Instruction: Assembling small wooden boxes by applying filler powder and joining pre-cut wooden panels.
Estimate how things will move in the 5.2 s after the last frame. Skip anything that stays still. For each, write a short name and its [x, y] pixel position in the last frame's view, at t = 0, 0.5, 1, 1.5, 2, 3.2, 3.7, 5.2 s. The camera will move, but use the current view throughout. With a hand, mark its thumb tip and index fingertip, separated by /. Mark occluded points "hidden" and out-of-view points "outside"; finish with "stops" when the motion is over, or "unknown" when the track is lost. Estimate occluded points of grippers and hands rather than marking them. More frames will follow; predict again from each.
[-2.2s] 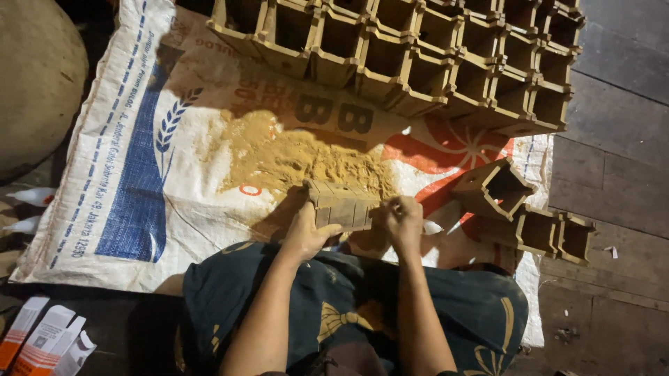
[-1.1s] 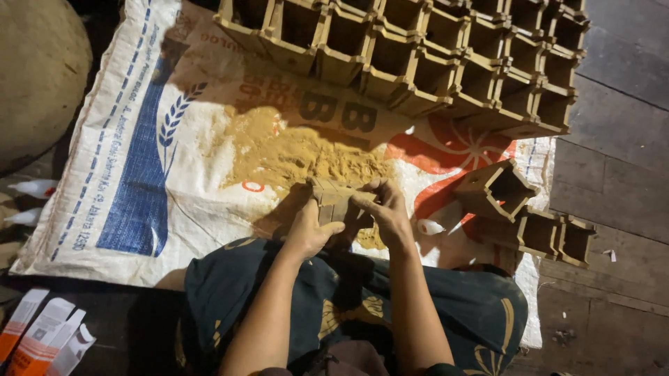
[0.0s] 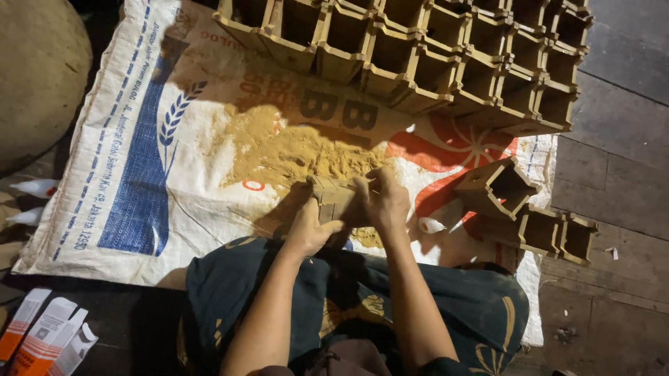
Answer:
right hand: [358, 183]/[365, 176] [384, 200]/[387, 199] [364, 201]/[380, 191] [361, 199]/[375, 187] [355, 202]/[374, 181] [341, 215]/[346, 199] [386, 206]/[384, 203] [329, 218]/[325, 198]

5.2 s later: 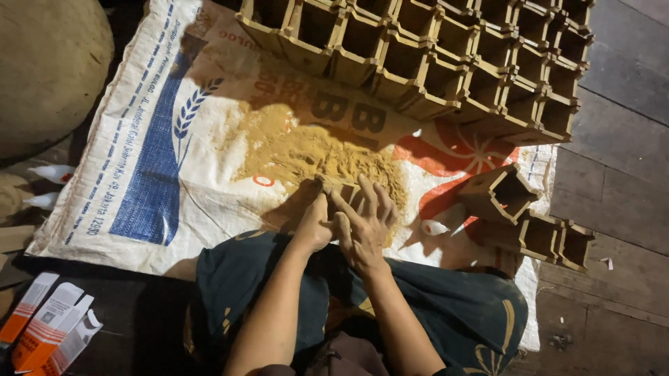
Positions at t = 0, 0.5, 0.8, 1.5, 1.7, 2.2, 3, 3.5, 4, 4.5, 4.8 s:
small slotted wooden box: [345, 197] [347, 197] [346, 197] [355, 214] [363, 218] stops
small white glue bottle: [434, 228] [434, 228] [434, 228] [435, 232] [434, 235] [378, 249] [370, 245] [371, 245] [382, 243] [417, 229] [430, 224]
left hand: [347, 219]/[339, 202] [346, 221]/[339, 203] [352, 216]/[341, 193] [350, 234]/[337, 217] [356, 234]/[340, 210] [348, 225]/[337, 209] [355, 222]/[343, 204] [359, 237]/[349, 215] [349, 239]/[346, 221] [337, 200]/[338, 197] [331, 200]/[336, 196]
right hand: [337, 213]/[334, 194] [343, 210]/[338, 188] [337, 212]/[330, 192] [425, 225]/[435, 225] [430, 236]/[433, 228] [367, 256]/[377, 250] [363, 252]/[371, 245] [364, 250]/[370, 243] [373, 250]/[383, 240] [404, 230]/[419, 224] [421, 229]/[432, 222]

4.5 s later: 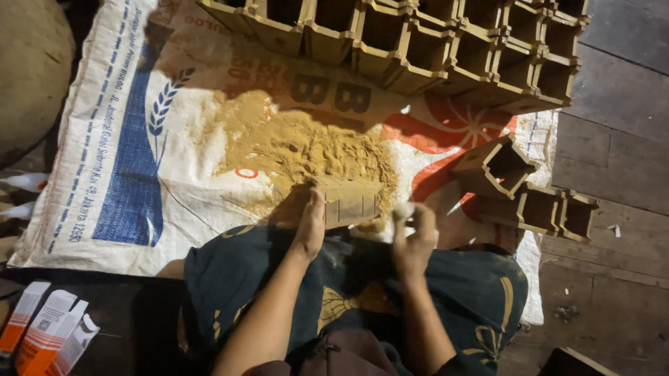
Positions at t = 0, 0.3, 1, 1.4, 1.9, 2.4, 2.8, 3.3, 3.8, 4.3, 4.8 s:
small white glue bottle: [403, 212] [422, 205] stops
left hand: [319, 187]/[324, 183] [313, 187]/[322, 183] [303, 184]/[311, 180] [301, 203]/[318, 197] [302, 196]/[323, 186] [303, 192]/[328, 178] [307, 201]/[329, 206] [308, 195]/[331, 184] [307, 199]/[326, 197] [307, 195]/[332, 191] [310, 197]/[333, 195]
right hand: [395, 213]/[409, 205] [415, 209]/[426, 201] [371, 230]/[373, 224] [379, 205]/[378, 208] [321, 211]/[324, 196] [321, 220]/[319, 188] [330, 220]/[328, 193] [330, 218]/[324, 194] [371, 221]/[377, 212] [375, 201]/[373, 203] [338, 189]/[346, 183]

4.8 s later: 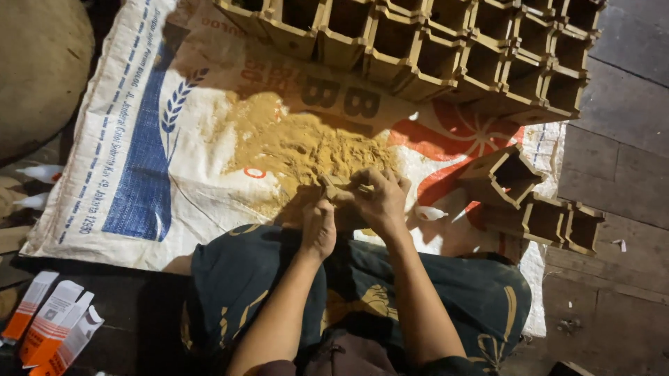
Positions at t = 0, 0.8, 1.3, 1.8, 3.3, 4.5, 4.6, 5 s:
small white glue bottle: [430, 213] [430, 213] [430, 213] [430, 213] [346, 212] [339, 212] stops
left hand: [319, 199]/[342, 198] [324, 201]/[336, 196] [318, 209]/[326, 208] [322, 207]/[327, 210] [310, 190]/[333, 203] [313, 194]/[339, 183] stops
right hand: [348, 192]/[356, 187] [396, 177]/[396, 174] [386, 189]/[388, 189] [364, 187]/[372, 178] [348, 220]/[354, 210] [341, 216]/[343, 208] stops

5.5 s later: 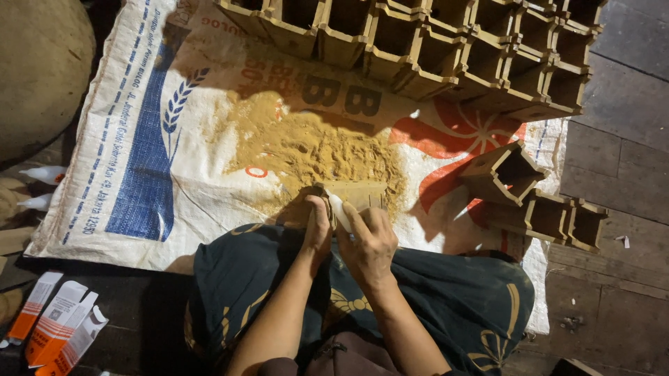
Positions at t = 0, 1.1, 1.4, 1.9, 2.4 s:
small white glue bottle: [341, 212] [346, 212] [352, 214] [360, 211] [369, 211]
left hand: [315, 194]/[339, 189] [315, 192]/[351, 197] [316, 190]/[351, 208] [314, 190]/[346, 203] [316, 193]/[340, 178]
right hand: [345, 216]/[345, 208] [347, 215]/[351, 209] [352, 215]/[355, 211] [361, 215]/[365, 208] [369, 215]/[374, 206]

